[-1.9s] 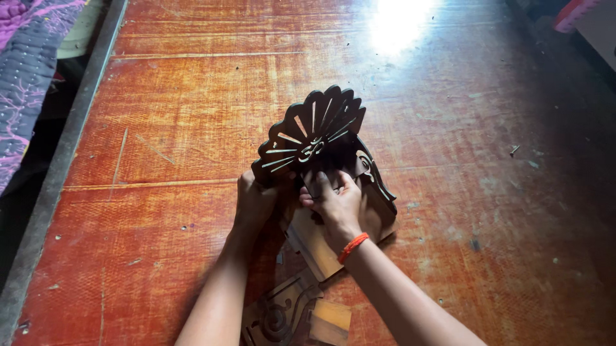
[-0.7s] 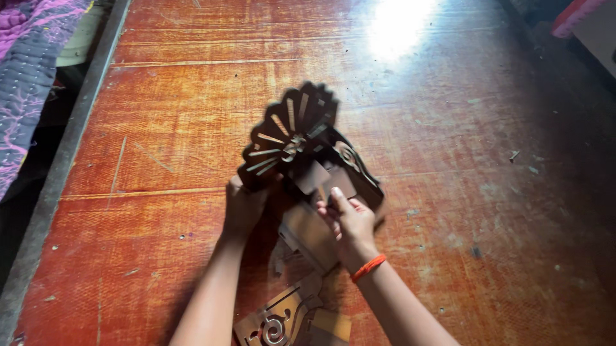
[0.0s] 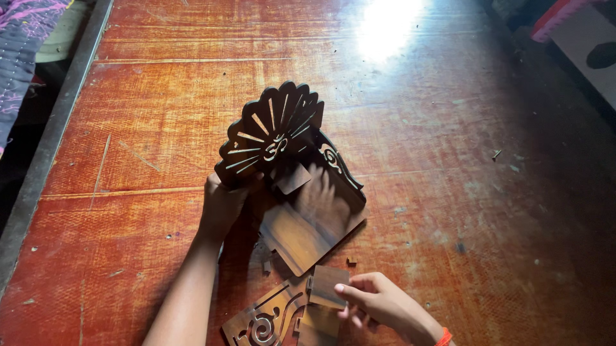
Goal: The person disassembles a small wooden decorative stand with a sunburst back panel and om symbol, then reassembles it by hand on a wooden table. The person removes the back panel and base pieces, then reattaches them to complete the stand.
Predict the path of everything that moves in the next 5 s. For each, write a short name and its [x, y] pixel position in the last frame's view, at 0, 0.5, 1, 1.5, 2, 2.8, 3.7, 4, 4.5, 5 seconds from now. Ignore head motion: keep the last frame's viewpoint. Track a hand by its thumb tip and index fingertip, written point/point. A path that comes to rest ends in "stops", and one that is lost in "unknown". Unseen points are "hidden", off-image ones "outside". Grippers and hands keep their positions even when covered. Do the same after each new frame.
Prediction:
wooden stand with sunburst om panel: [292, 178] [294, 179] [302, 173] [307, 170] [324, 172] [334, 169] stops
left hand: [262, 179]/[258, 169] [263, 181]/[255, 168] [277, 141]/[260, 98] [280, 162]/[271, 144] [286, 182]/[283, 162] [322, 187]/[284, 144] [326, 189]/[291, 150] [326, 189]/[293, 152] [328, 187]/[281, 152] [329, 187]/[283, 152]
right hand: [339, 286]/[348, 306] [311, 188]/[322, 178] [280, 186]/[306, 165] [293, 191]/[299, 153] [327, 183]/[315, 154] [370, 211]/[371, 189] [345, 197]/[347, 183] stops

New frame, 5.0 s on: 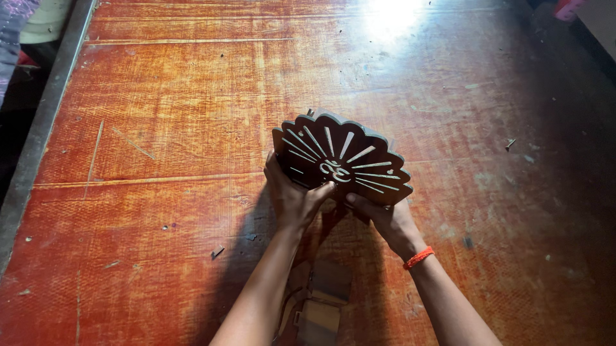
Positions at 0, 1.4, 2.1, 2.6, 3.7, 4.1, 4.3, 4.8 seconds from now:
left hand: [334, 185]/[284, 149] [328, 228]/[331, 232] [322, 195]/[323, 188] [321, 192]/[324, 185] [320, 188]/[323, 183] [316, 190]/[318, 189] [319, 188]/[321, 184] [319, 190]/[322, 182]
right hand: [352, 200]/[351, 186] [356, 200]/[360, 185] [354, 199]/[356, 190] [354, 199]/[355, 186] [356, 199]/[353, 200] [356, 198]/[354, 200] [356, 199]/[353, 197] [353, 202]/[351, 191]

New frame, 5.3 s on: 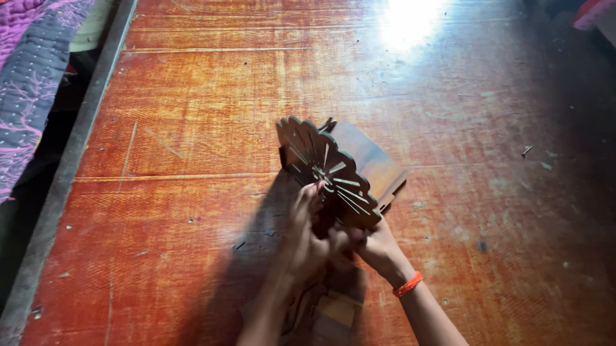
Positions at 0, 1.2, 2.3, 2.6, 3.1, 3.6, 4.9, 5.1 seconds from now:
wooden stand with sunburst om panel: [339, 173] [338, 180] [337, 180] [337, 179] [338, 178] [337, 182] [346, 185] [343, 187]
small square wooden panel: hidden [334, 168] [337, 167] [338, 167] [339, 167] [337, 175] [350, 177] [348, 178]
left hand: [344, 228]/[323, 180] [306, 188]/[306, 186] [309, 188]/[309, 188] [309, 189]/[308, 187] [309, 190]/[308, 189] [308, 189]/[304, 185] [313, 192]/[308, 192] [312, 191]/[308, 186]
right hand: [343, 236]/[337, 215] [340, 172]/[337, 178] [342, 166]/[342, 172] [333, 157]/[330, 170] [335, 159]/[334, 169] [334, 166]/[331, 175] [346, 168]/[347, 180] [345, 167]/[342, 175]

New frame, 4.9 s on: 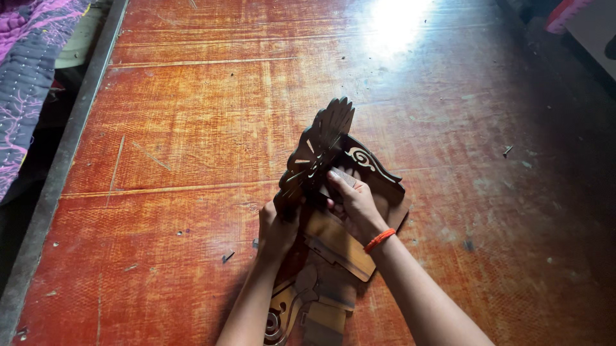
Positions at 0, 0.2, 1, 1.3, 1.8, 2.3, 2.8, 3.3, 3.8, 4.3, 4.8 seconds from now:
wooden stand with sunburst om panel: [334, 190] [331, 192] [304, 175] [305, 174] [307, 176] [319, 180] [325, 160] [342, 155] [326, 163] [315, 158] [312, 158]
small square wooden panel: [339, 183] [336, 183] [348, 207] [346, 217] [305, 275] stops
left hand: [302, 198]/[297, 199] [300, 197]/[297, 193] [276, 190]/[272, 187] [277, 190]/[274, 192] [278, 189]/[275, 186] [288, 187]/[281, 173] [285, 211]/[276, 207] [289, 224]/[283, 202] [343, 220]/[334, 206] [308, 214]/[312, 205] [240, 223]/[240, 197]
right hand: [334, 173]/[335, 185] [332, 172]/[330, 181] [352, 196]/[347, 213] [343, 221]/[342, 228] [320, 293]/[334, 305] [377, 198]/[405, 173] [379, 194]/[386, 196] [364, 222]/[374, 220] [330, 267]/[327, 258] [359, 199]/[362, 184] [347, 202]/[347, 192]

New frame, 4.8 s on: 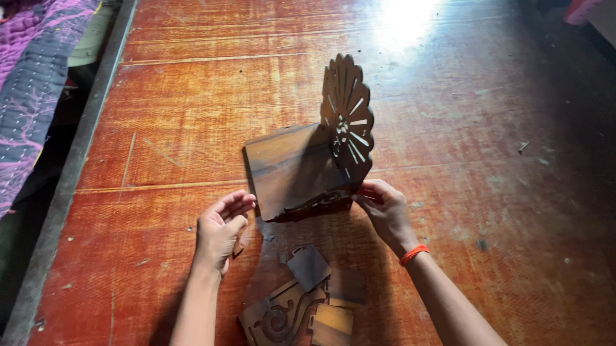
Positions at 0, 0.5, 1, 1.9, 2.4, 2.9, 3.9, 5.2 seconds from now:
left hand: [246, 217]/[246, 191] [303, 211]/[301, 198] [324, 217]/[327, 207] [322, 218]/[327, 207] [321, 220]/[326, 206] [324, 219]/[328, 208] [304, 226]/[307, 220] [315, 213]/[309, 208]
right hand: [355, 197]/[355, 186] [355, 197]/[355, 189] [337, 217]/[346, 207] [336, 213]/[348, 205] [338, 208]/[351, 205] [337, 219]/[350, 210] [348, 236]/[355, 223] [349, 203]/[359, 195]

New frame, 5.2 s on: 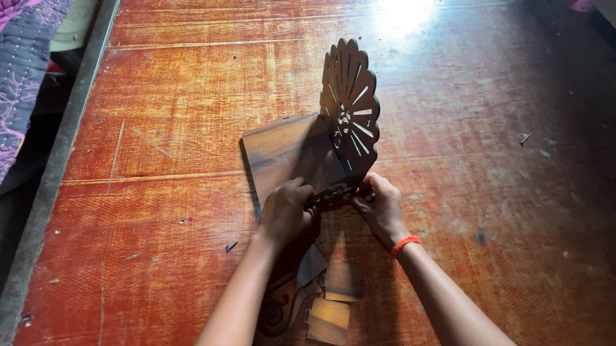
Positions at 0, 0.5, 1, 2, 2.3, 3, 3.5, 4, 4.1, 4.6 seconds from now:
wooden stand with sunburst om panel: [321, 140] [328, 140] [338, 141] [336, 141] [336, 140] [333, 139] [334, 141] stops
left hand: [314, 206]/[307, 201] [316, 202]/[314, 198] [308, 199]/[316, 189] [309, 198]/[316, 189] [310, 198]/[316, 188] [325, 196]/[326, 184] [353, 190]/[349, 186] [353, 196]/[350, 189] stops
right hand: [348, 196]/[359, 188] [349, 199]/[361, 190] [351, 199]/[358, 193] [357, 197]/[363, 194] [359, 198]/[364, 191] [359, 195]/[363, 188] [355, 195]/[360, 189] [358, 200]/[361, 195] stops

